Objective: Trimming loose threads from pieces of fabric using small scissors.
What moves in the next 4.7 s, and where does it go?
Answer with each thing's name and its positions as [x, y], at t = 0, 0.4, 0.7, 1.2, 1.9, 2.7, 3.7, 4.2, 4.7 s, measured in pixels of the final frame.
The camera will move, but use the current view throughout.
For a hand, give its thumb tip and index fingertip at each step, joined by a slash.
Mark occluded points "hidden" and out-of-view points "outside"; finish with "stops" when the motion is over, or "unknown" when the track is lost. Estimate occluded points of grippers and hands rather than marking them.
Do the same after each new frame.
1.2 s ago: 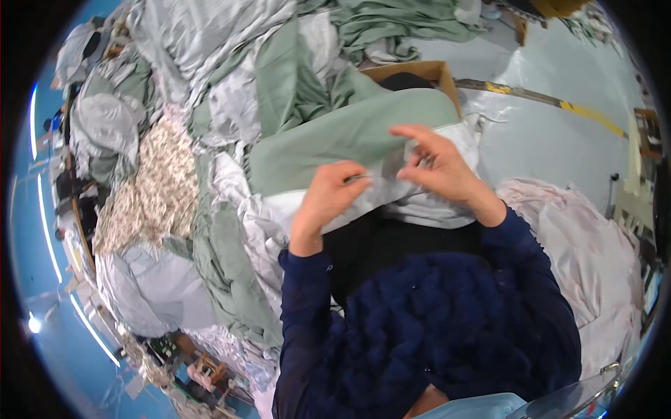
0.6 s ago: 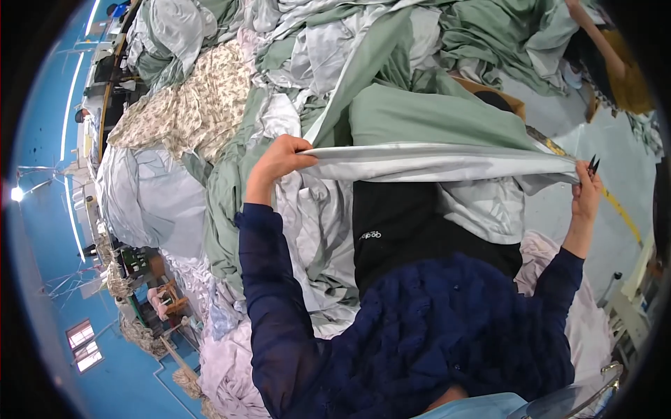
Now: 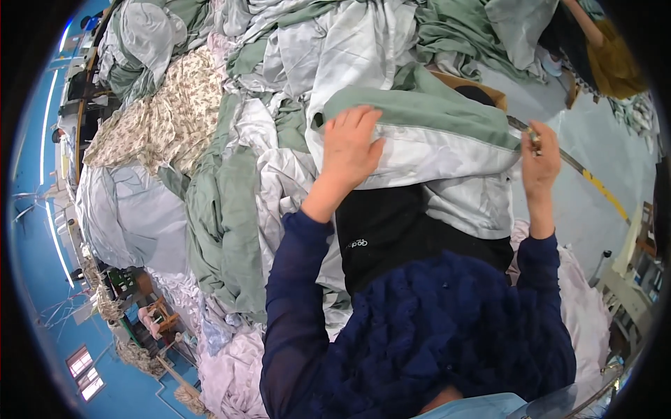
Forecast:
green and light gray fabric sheet: [425, 131] [414, 131] [411, 129] [420, 126] [417, 133] [434, 130] [412, 117] [422, 130] [410, 118]
small black thread snips: [535, 141] [433, 129] [436, 127] [432, 137] [451, 121] [478, 70] [423, 136] [504, 101] [422, 134]
left hand: [376, 139]/[375, 119] [394, 133]/[395, 131] [391, 132]/[393, 128] [399, 144]/[398, 143] [398, 145]/[400, 140] [401, 146]/[400, 147] [396, 140]/[404, 135] [397, 139]/[404, 133] [401, 142]/[408, 137]
right hand: [525, 134]/[528, 125] [424, 132]/[421, 125] [424, 133]/[420, 130] [415, 148]/[414, 133] [435, 120]/[437, 124] [474, 71]/[474, 69] [414, 140]/[417, 130] [483, 94]/[481, 96] [420, 139]/[421, 133]

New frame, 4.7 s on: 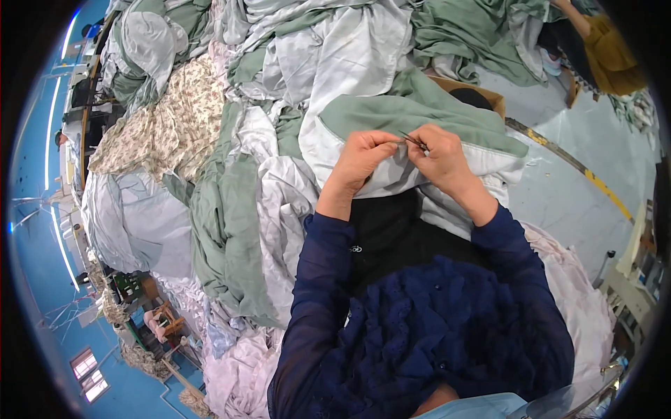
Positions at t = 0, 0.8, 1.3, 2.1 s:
green and light gray fabric sheet: [404, 126] [403, 145] [402, 146] [405, 152]
small black thread snips: [415, 141] [437, 144] [498, 142] [527, 161]
left hand: [395, 149]/[402, 144] [374, 152]/[374, 151] [289, 170]/[285, 171] [339, 216]/[326, 169]
right hand: [414, 146]/[414, 140] [421, 152]/[425, 153] [479, 148]/[483, 153] [512, 166]/[511, 156]

